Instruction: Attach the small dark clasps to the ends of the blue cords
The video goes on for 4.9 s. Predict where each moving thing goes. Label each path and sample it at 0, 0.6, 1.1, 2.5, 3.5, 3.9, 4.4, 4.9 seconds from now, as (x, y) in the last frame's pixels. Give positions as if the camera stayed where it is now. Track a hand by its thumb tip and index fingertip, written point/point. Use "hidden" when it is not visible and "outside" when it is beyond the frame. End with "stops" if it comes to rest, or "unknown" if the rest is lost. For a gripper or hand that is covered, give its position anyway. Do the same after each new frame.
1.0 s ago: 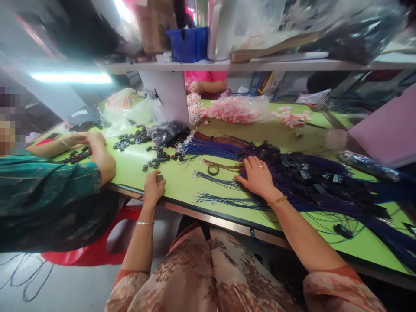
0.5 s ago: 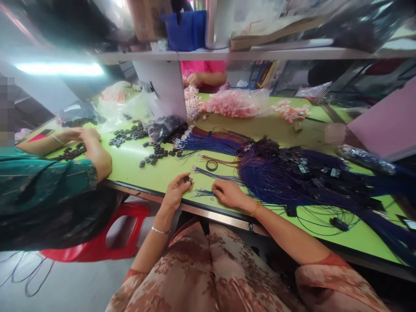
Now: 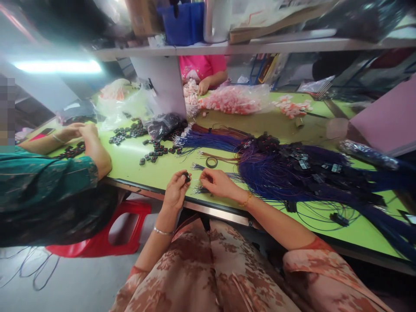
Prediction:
small dark clasp: (187, 176) (195, 181) (199, 183) stops
blue cord: hidden hidden hidden (242, 176) (246, 188) (247, 190) stops
left hand: (186, 176)/(185, 173) (195, 180)/(195, 176) (200, 182)/(197, 179) (197, 180)/(195, 178) stops
right hand: (205, 182)/(204, 183) (202, 184)/(206, 187) (203, 185)/(204, 188) (199, 168)/(199, 170) (205, 180)/(207, 185) stops

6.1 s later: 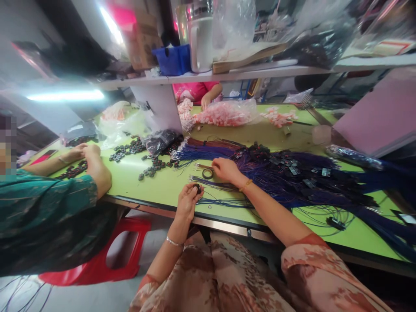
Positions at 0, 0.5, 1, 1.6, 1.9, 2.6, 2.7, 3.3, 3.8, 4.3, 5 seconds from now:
small dark clasp: (198, 188) (201, 187) (201, 189) (202, 188) (202, 186) (202, 187) (204, 186) (205, 186) (263, 152) (257, 150) hidden
brown cord: hidden hidden (234, 172) (237, 172) (242, 181) (242, 187) (242, 187) (244, 187) hidden hidden hidden
left hand: (198, 188)/(195, 186) (201, 186)/(198, 185) (201, 187)/(199, 185) (200, 188)/(199, 186) (201, 186)/(199, 184) (202, 186)/(200, 183) (204, 186)/(200, 184) (207, 186)/(203, 185) (209, 190)/(206, 184) (156, 178)/(156, 170) (162, 186)/(160, 183)
right hand: (213, 168)/(212, 169) (218, 169)/(216, 166) (218, 165)/(217, 164) (204, 164)/(204, 165) (207, 179)/(208, 182) (208, 184)/(211, 188) (208, 184)/(211, 188) (209, 189)/(208, 188) (262, 151)/(265, 146) (254, 153)/(257, 144) (220, 203)/(220, 204)

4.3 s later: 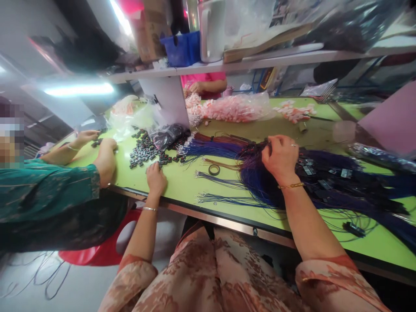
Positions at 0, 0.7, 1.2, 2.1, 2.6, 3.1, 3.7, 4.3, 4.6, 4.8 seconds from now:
small dark clasp: hidden hidden (184, 183) (197, 188) (197, 187) (199, 188) (201, 189) (203, 189) (205, 187) (211, 185)
left hand: (163, 171)/(163, 164) (168, 179)/(166, 177) (185, 184)/(185, 179) (199, 190)/(197, 185) (197, 188)/(197, 179) (199, 190)/(200, 181) (204, 190)/(200, 185) (204, 191)/(202, 185) (208, 189)/(206, 182) (215, 188)/(212, 182)
right hand: (264, 149)/(268, 140) (225, 199)/(226, 201) (208, 193)/(209, 194) (208, 189)/(208, 190) (207, 191)/(207, 192) (207, 192)/(208, 193) (205, 192)/(207, 195) (239, 159)/(237, 147) (283, 167)/(290, 154) (280, 172)/(281, 158)

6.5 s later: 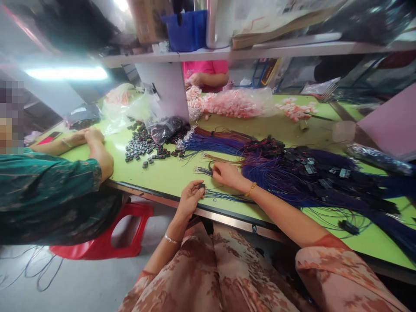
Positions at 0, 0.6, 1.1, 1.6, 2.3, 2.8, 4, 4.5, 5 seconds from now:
small dark clasp: (202, 186) (202, 183) (204, 184) (204, 184) (206, 181) (207, 182) (210, 179) stops
blue cord: (242, 179) (244, 183) (248, 191) (248, 194) (242, 195) (242, 194) (242, 196) (242, 196) hidden
brown cord: hidden hidden hidden hidden (237, 164) (238, 164) (249, 178) (250, 179) (250, 182)
left hand: (206, 189)/(203, 183) (204, 185)/(202, 180) (204, 184)/(203, 179) (207, 186)/(203, 180) (208, 183)/(206, 179) (209, 183)/(207, 179) (209, 178)/(207, 174) (211, 179)/(208, 174) (213, 179)/(209, 175)
right hand: (215, 172)/(215, 173) (206, 177)/(206, 178) (210, 187)/(212, 188) (209, 187)/(210, 189) (224, 160)/(224, 159) (226, 160)/(226, 160) (216, 176)/(216, 176) stops

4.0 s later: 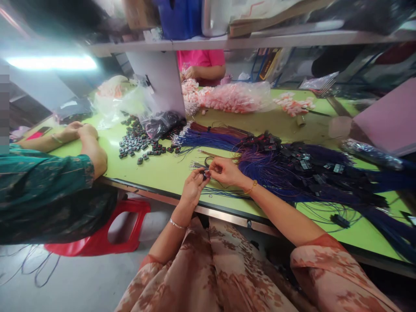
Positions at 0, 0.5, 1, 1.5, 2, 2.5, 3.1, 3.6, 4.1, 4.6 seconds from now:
small dark clasp: hidden hidden hidden hidden hidden hidden hidden (155, 159) (168, 175) (198, 184)
blue cord: hidden hidden hidden hidden hidden hidden hidden hidden (237, 195) (246, 196)
left hand: (204, 174)/(203, 170) (207, 175)/(204, 170) (208, 175)/(205, 172) (210, 174)/(207, 169) (169, 165)/(161, 156) (157, 153)/(146, 147) (134, 148)/(125, 146) (158, 160)/(157, 157) (173, 177)/(169, 169) (198, 182)/(199, 176)
right hand: (211, 172)/(212, 173) (211, 173)/(212, 174) (211, 174)/(211, 176) (249, 149)/(251, 138) (269, 149)/(270, 141) (228, 173)/(224, 165) (209, 192)/(210, 193) (210, 188)/(211, 191) (206, 183)/(206, 185) (208, 186)/(209, 189)

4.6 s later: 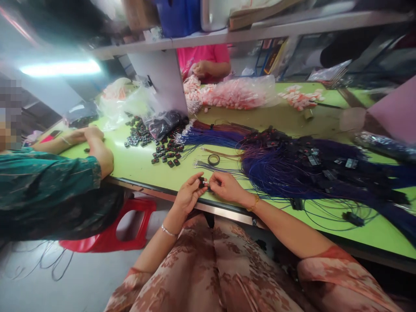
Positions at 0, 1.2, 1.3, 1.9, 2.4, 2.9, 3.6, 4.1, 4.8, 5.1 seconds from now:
blue cord: (250, 193) (250, 195) (251, 195) (240, 194) (239, 194) (239, 196) hidden hidden (240, 193) (240, 192)
blue cord: hidden hidden hidden hidden (241, 176) (243, 181) (249, 189) (250, 190) (240, 191) (240, 190)
left hand: (201, 180)/(202, 174) (206, 184)/(204, 181) (207, 184)/(204, 181) (207, 186)/(204, 182) (206, 186)/(204, 182) (205, 184)/(204, 181) stops
right hand: (211, 184)/(212, 187) (209, 189)/(211, 192) (208, 189)/(210, 192) (220, 170)/(219, 171) (216, 169)/(217, 169) (202, 173)/(203, 174) (212, 185)/(216, 189) (211, 184)/(212, 187) (205, 158)/(205, 160) (207, 164)/(207, 167)

